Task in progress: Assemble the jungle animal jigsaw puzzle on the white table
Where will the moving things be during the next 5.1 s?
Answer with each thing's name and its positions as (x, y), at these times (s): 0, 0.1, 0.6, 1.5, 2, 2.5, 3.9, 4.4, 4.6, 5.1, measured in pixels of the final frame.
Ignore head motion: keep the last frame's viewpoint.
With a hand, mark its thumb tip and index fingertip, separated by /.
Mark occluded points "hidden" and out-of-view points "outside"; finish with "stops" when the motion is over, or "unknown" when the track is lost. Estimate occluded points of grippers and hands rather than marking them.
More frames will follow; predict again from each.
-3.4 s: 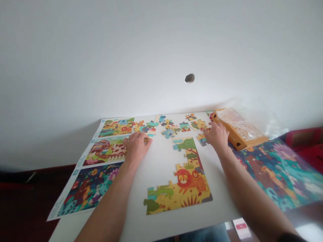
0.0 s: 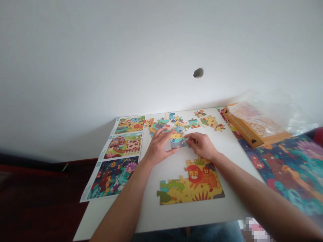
yellow, turquoise and grey puzzle piece: (177, 140) (176, 139) (175, 141) (173, 140) (173, 141) (173, 141) (171, 140) (171, 142) stops
yellow and brown puzzle piece: (220, 127) (220, 127) (220, 127) (220, 127) (218, 127) (216, 127) (202, 126) (205, 125) (212, 127) hidden
left hand: (176, 147)/(176, 130) (175, 146)/(175, 130) (177, 147)/(176, 135) (172, 145)/(176, 139) (172, 145)/(175, 136) (172, 145)/(175, 136) (169, 145)/(173, 136) (170, 146)/(174, 138) (168, 141)/(169, 135) (159, 136)/(158, 130)
right hand: (188, 140)/(185, 138) (193, 135)/(190, 134) (197, 133)/(194, 132) (195, 136)/(192, 135) (213, 129)/(220, 120) (211, 130)/(225, 123) (204, 125)/(206, 133) (210, 124)/(211, 130) (216, 126)/(218, 130) (203, 130)/(200, 129)

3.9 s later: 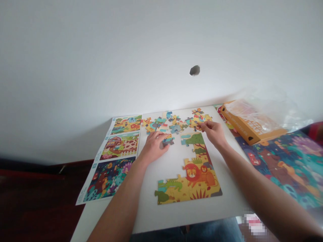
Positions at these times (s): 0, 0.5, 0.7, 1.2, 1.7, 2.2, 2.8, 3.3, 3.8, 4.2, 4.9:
yellow, turquoise and grey puzzle piece: (168, 140) (169, 142) (170, 143) (170, 143) (170, 143) (170, 143) (169, 143) (167, 136) (164, 136) stops
yellow and brown puzzle piece: (198, 125) (202, 123) (210, 126) hidden hidden hidden hidden hidden hidden hidden hidden
yellow puzzle piece with blue-grey elephant patch: hidden hidden hidden (152, 132) (150, 133) (157, 131) (174, 147) (173, 148) (208, 127) (208, 124) (209, 124)
left hand: (167, 144)/(170, 135) (168, 146)/(171, 137) (165, 140)/(167, 135) (156, 136)/(155, 130) (155, 135)/(153, 130) (155, 132)/(151, 122) (168, 142)/(172, 141) (163, 141)/(169, 138) (162, 141)/(167, 137) (162, 140)/(167, 137) (159, 139)/(168, 136)
right hand: (201, 124)/(204, 132) (207, 122)/(208, 129) (213, 125)/(215, 128) (200, 129)/(198, 127) (194, 133)/(191, 132) (192, 132)/(189, 132) (182, 144)/(186, 148) (182, 145)/(183, 145) (216, 121)/(214, 122) (207, 125)/(207, 120) (199, 129)/(196, 124)

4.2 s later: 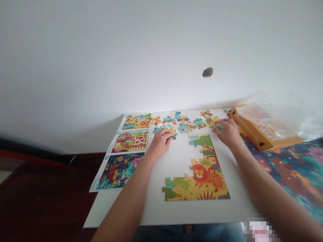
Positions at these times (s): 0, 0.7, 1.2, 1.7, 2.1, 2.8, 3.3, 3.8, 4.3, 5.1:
left hand: (170, 139)/(175, 136) (167, 137)/(175, 135) (176, 140)/(181, 135) (170, 141)/(181, 134) (170, 142)/(182, 136) (173, 140)/(180, 134) (179, 144)/(184, 139) (181, 146)/(186, 141) stops
right hand: (215, 127)/(216, 122) (207, 131)/(204, 126) (191, 144)/(189, 133) (191, 144)/(188, 135) (198, 134)/(196, 128) (193, 139)/(190, 132) (202, 133)/(195, 128) (199, 132)/(196, 131) (199, 130)/(200, 128) (200, 128)/(201, 127)

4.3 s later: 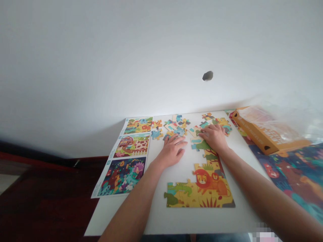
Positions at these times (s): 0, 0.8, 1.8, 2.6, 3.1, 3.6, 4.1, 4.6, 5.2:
cream puzzle piece with green, teal and red patches: (195, 131) (195, 130) (186, 145) (194, 155) (185, 148) (188, 151) (187, 150) (196, 154) (198, 156)
left hand: (183, 150)/(188, 144) (183, 150)/(188, 145) (181, 140)/(183, 135) (193, 156)/(195, 145) (181, 144)/(183, 141) (188, 156)/(190, 144) (188, 155)/(192, 144) (197, 162)/(201, 148) (197, 163)/(202, 149)
right hand: (201, 133)/(202, 132) (202, 132)/(203, 130) (198, 138)/(195, 134) (205, 133)/(203, 132) (210, 131)/(207, 130) (207, 135)/(204, 133) (206, 136)/(202, 136) (205, 137)/(201, 137) (203, 138)/(200, 137)

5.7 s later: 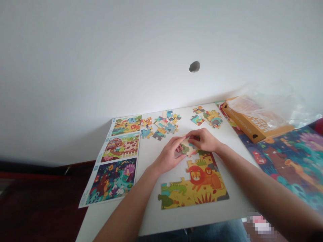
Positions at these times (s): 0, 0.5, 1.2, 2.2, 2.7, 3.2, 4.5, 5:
cream puzzle piece with green, teal and red patches: (188, 148) (184, 140) (185, 144) (188, 155) (188, 156) (188, 156) (181, 141) (177, 142)
left hand: (185, 155)/(187, 138) (179, 145)/(179, 134) (182, 145)/(181, 138) (190, 160)/(194, 152) (188, 158)/(196, 153) (187, 158)/(192, 150) (175, 141)/(174, 136) (179, 149)/(177, 136)
right hand: (190, 141)/(185, 140) (188, 137)/(185, 131) (191, 130)/(194, 138) (192, 130)/(194, 136) (192, 130)/(194, 136) (192, 130)/(194, 137) (190, 140)/(191, 135) (195, 136)/(192, 134)

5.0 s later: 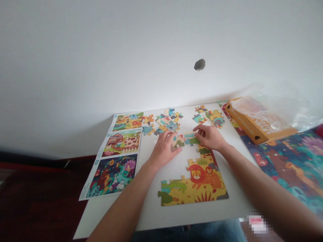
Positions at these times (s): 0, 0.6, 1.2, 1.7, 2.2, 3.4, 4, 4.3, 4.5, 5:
cream puzzle piece with green, teal and red patches: (178, 141) (176, 141) (178, 140) (178, 139) (175, 140) (176, 140) (175, 139) (174, 139) (173, 138) (171, 135)
left hand: (180, 147)/(179, 134) (174, 143)/(178, 139) (176, 143)/(182, 142) (176, 143)/(179, 137) (171, 143)/(179, 139) (172, 144)/(179, 139) (171, 140)/(171, 133) (171, 141)/(171, 132) (170, 140)/(171, 131) (172, 140)/(169, 131)
right hand: (197, 135)/(194, 132) (195, 137)/(193, 134) (195, 137)/(193, 135) (195, 137)/(193, 135) (195, 137)/(193, 135) (195, 137)/(193, 135) (195, 137)/(193, 135) (195, 137)/(193, 135) (195, 137)/(192, 135) (202, 129)/(200, 126)

